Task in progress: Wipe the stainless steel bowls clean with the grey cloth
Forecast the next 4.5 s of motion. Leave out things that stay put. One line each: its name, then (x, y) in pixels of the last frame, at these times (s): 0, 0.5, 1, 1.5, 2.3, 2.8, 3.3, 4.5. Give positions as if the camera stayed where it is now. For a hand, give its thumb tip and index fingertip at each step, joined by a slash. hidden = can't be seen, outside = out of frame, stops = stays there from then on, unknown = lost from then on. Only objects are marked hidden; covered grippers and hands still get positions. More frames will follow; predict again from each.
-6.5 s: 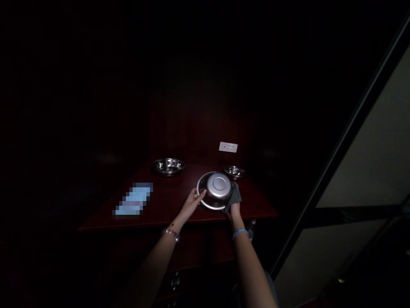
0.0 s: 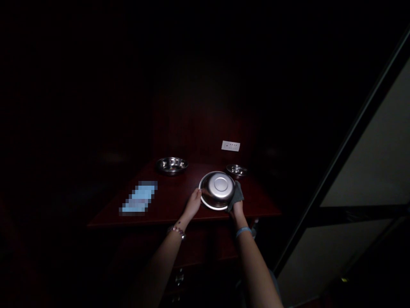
stainless steel bowl: (218, 190) (218, 190) (218, 190) (217, 190) (217, 190) (210, 190) (210, 195) (207, 198)
grey cloth: hidden (237, 195) (237, 195) (237, 195) (232, 195) (229, 195) (232, 190) (208, 190)
left hand: (204, 188)/(205, 192) (204, 188)/(205, 192) (203, 188)/(205, 192) (204, 187)/(205, 192) (203, 187)/(205, 189) (193, 185)/(197, 187) stops

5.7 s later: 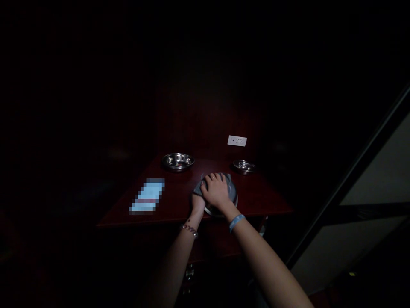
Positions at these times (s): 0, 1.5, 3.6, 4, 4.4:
stainless steel bowl: (216, 197) (217, 195) (217, 192) (214, 187) (222, 187)
grey cloth: (216, 190) (219, 190) (235, 189) (232, 191) (240, 192)
left hand: (206, 186)/(206, 186) (203, 184)/(207, 188) (198, 183)/(204, 185) (197, 179)/(203, 182) (205, 177)/(206, 181)
right hand: (202, 183)/(204, 179) (208, 192)/(208, 179) (236, 177)/(229, 175) (234, 181)/(228, 183) (240, 183)/(233, 181)

